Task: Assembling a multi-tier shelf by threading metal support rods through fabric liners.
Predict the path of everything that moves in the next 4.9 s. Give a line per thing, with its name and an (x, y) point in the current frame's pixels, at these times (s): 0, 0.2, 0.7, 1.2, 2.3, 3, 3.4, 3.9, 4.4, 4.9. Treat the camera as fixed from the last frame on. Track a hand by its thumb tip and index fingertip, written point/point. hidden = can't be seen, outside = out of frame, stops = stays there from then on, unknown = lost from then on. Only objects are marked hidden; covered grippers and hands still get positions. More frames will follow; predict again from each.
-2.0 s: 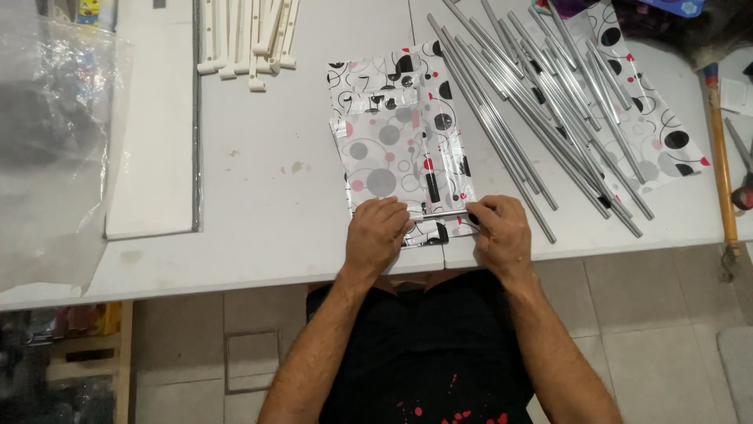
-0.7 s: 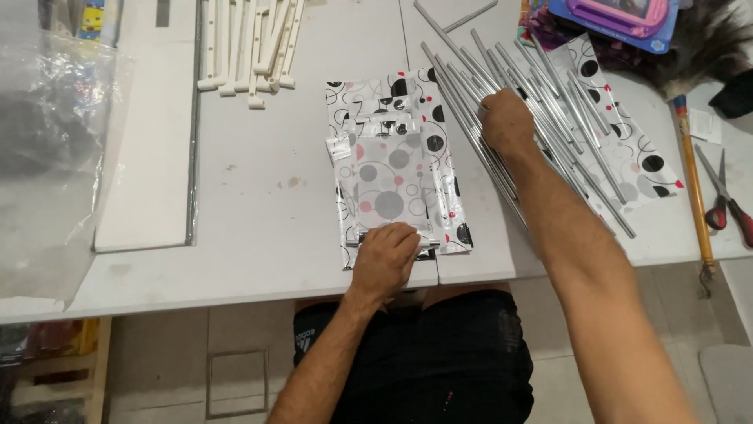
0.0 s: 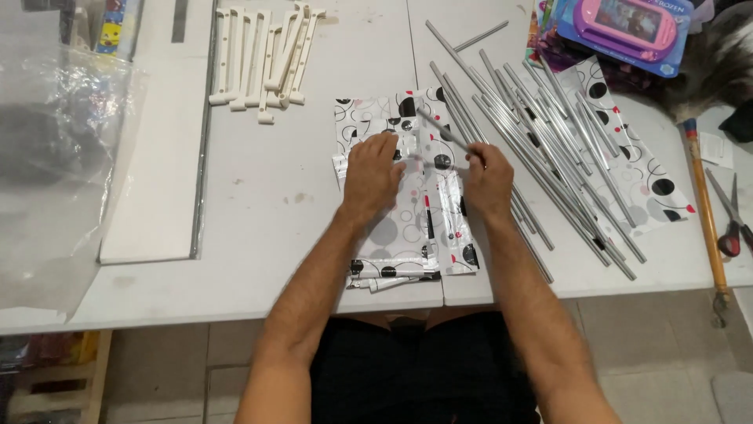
short metal rod: (449, 134) (438, 145) (442, 156) (439, 161) (436, 158) (433, 160) (436, 166) (432, 176) stops
left hand: (404, 162)/(400, 140) (400, 163)/(397, 144) (395, 159)/(396, 149) (395, 156)/(397, 144) (392, 155)/(394, 142) (393, 155)/(390, 151) (383, 155)/(388, 163) stops
right hand: (474, 161)/(465, 151) (466, 170)/(459, 157) (477, 168)/(466, 160) (472, 168)/(463, 162) (467, 167)/(458, 159) (462, 168)/(455, 161) (466, 172)/(458, 166) (461, 174)/(455, 169) (461, 173)/(456, 167) (467, 171)/(460, 165)

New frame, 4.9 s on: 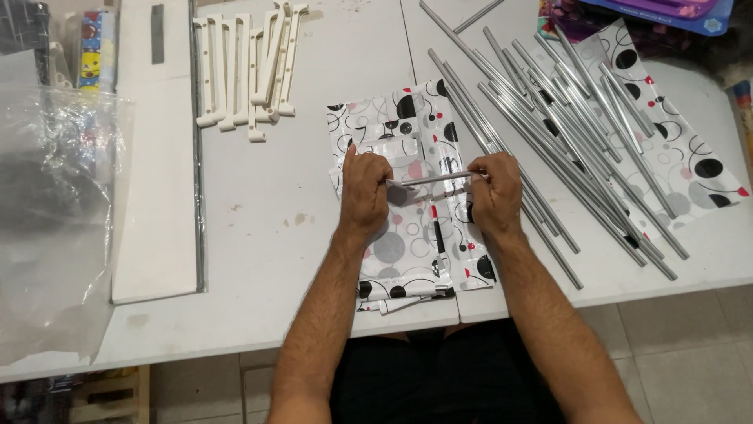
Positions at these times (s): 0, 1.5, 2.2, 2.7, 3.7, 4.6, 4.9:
small circle-patterned fabric liner: (398, 238) (396, 233) (387, 221) (324, 217) (266, 236) stops
short metal rod: (408, 293) (408, 293) (396, 286) (327, 275) (275, 295) stops
short metal rod: (441, 178) (377, 167) (370, 162) (305, 164) (246, 175) stops
left hand: (379, 173)/(389, 183) (432, 170)/(427, 165) (371, 292)/(380, 281) (314, 278)/(327, 270) (406, 189)/(405, 160) (406, 188)/(402, 153) (406, 189)/(400, 155)
right hand: (478, 177)/(470, 171) (439, 211)/(458, 148) (432, 205)/(437, 175) (433, 202)/(436, 178) (430, 201)/(435, 178) outside (485, 19)/(487, 22)

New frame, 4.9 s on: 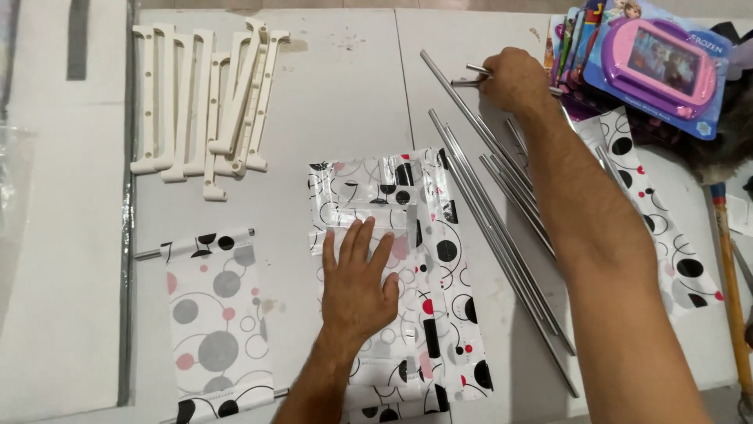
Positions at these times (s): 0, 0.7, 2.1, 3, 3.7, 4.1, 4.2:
small circle-patterned fabric liner: (367, 297) (362, 299) (364, 281) (361, 324) (376, 313) (374, 333) (373, 337)
short metal rod: (488, 82) (461, 352) (416, 374) (396, 420) outside stops
short metal rod: (513, 80) (493, 358) (462, 354) (500, 396) (466, 284) (442, 244) (444, 252)
left hand: (394, 277)/(390, 237) (391, 324)/(394, 309) (393, 370)/(383, 352) (421, 415)/(401, 391) (379, 252)/(380, 245) (391, 267)/(380, 253) (392, 272)/(384, 259)
right hand: (486, 82)/(486, 85) (470, 357)/(455, 328) (416, 372)/(408, 361) (449, 408)/(447, 371) (459, 281)/(446, 266) (431, 246)/(430, 238) (436, 250)/(428, 242)

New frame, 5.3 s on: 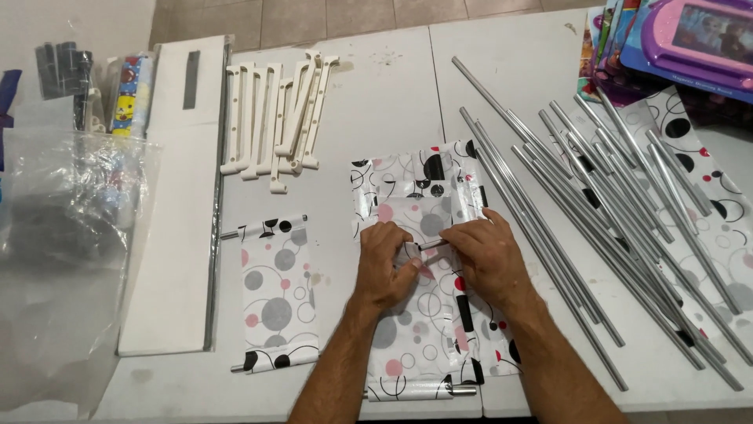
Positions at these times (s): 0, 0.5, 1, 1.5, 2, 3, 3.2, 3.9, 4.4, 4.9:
small circle-patterned fabric liner: (411, 320) (410, 322) (409, 320) (408, 319) (407, 320) (408, 323) (408, 323) (410, 322) (414, 320) (418, 294)
short metal rod: (461, 236) (461, 236) (461, 235) (466, 230) (461, 236) (465, 231) (467, 230) (475, 241) (410, 249) (413, 226)
left hand: (418, 265)/(410, 251) (419, 264)/(411, 252) (416, 264)/(411, 253) (412, 257)/(411, 249) (411, 246)/(415, 256) (437, 278)/(415, 252) (422, 265)/(419, 253) (429, 250)/(424, 246) (433, 251)/(429, 246) (386, 252)/(347, 221)
right hand: (455, 242)/(442, 237) (454, 241)/(441, 236) (454, 240)/(438, 235) (459, 237)/(442, 232) (458, 238)/(442, 236) (457, 239)/(442, 236) (459, 238)/(443, 235) (453, 249)/(437, 241) (432, 261)/(434, 219) (465, 232)/(451, 217)

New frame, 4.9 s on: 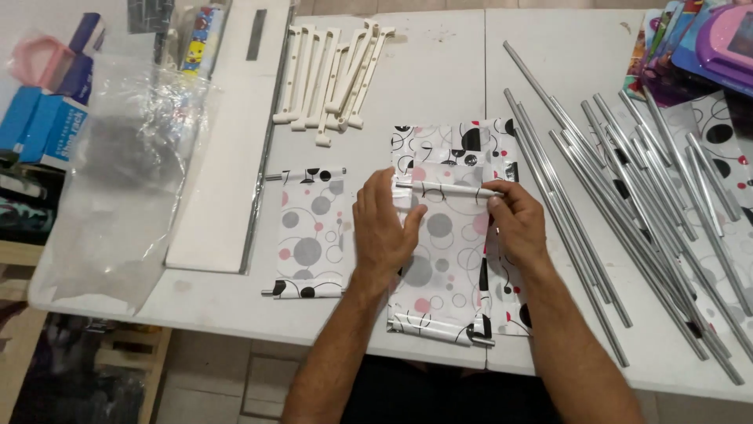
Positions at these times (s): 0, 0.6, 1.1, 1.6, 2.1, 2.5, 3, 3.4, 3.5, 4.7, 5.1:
small circle-patterned fabric liner: (440, 259) (352, 255) (333, 285) (331, 283) (311, 236) (293, 237) stops
short metal rod: (442, 331) (343, 301) (308, 347) (306, 345) (294, 304) (283, 301) stops
short metal rod: (448, 188) (357, 236) (340, 284) (339, 259) (304, 178) (298, 181) stops
short metal rod: hidden hidden hidden hidden hidden hidden hidden (628, 157) (628, 155) (667, 113) (655, 117)
left hand: (422, 205)/(392, 171) (312, 262)/(308, 232) (290, 281)/(299, 263) (292, 285)/(297, 269) (257, 260)/(257, 247) (310, 281)/(302, 266) (444, 185)/(445, 164) (442, 186)/(448, 165) (441, 188)/(449, 165) (441, 190)/(448, 168) (445, 195)/(451, 157)
right hand: (496, 202)/(485, 186) (458, 225)/(453, 192) (413, 257)/(408, 240) (351, 299)/(358, 275) (330, 196)/(336, 185) (419, 218)/(424, 200) (640, 191)/(648, 180) (609, 156)/(618, 151) (605, 152)/(611, 153) (657, 122)/(655, 124) (640, 135)/(651, 132)

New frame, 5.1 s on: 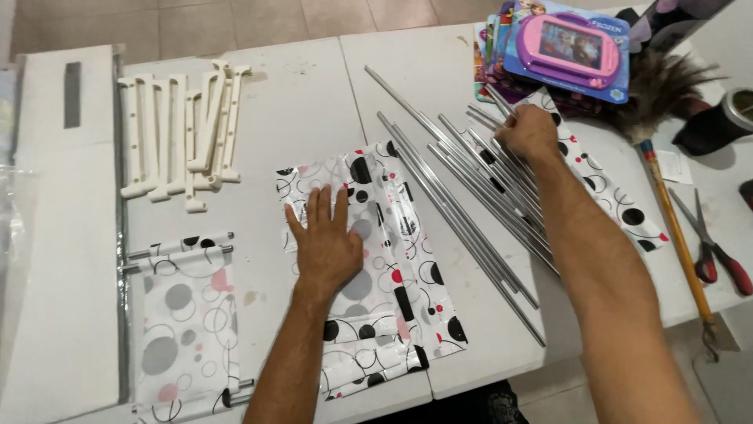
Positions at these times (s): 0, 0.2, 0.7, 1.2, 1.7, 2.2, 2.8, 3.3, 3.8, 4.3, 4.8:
small circle-patterned fabric liner: (347, 271) (347, 271) (354, 292) (353, 307) (350, 299) (347, 293) (347, 292) (349, 292) (344, 283) stops
short metal rod: (508, 115) (505, 90) (389, 209) (386, 228) (379, 229) (369, 232) (347, 227) (324, 228) stops
short metal rod: (513, 111) (501, 75) (414, 217) (413, 230) (409, 235) (403, 237) (404, 221) (398, 227) (431, 286) (443, 350) (440, 346)
left hand: (351, 231)/(345, 191) (351, 236)/(342, 190) (313, 236)/(332, 237) (316, 237)/(331, 241) (319, 232)/(331, 238) (364, 238)/(356, 235) (352, 229)/(346, 224) (363, 229)/(356, 214) (398, 381)/(388, 353) (386, 360)/(375, 337) (386, 353)/(373, 336)
right hand: (502, 132)/(509, 128) (499, 99)/(501, 100) (397, 203)/(384, 206) (382, 229)/(385, 230) (383, 228)/(389, 225) (385, 227)/(390, 221) (399, 212)/(401, 209) (382, 234)/(387, 207) (430, 291)/(424, 281) (440, 353)/(435, 341) (436, 350)/(433, 338)

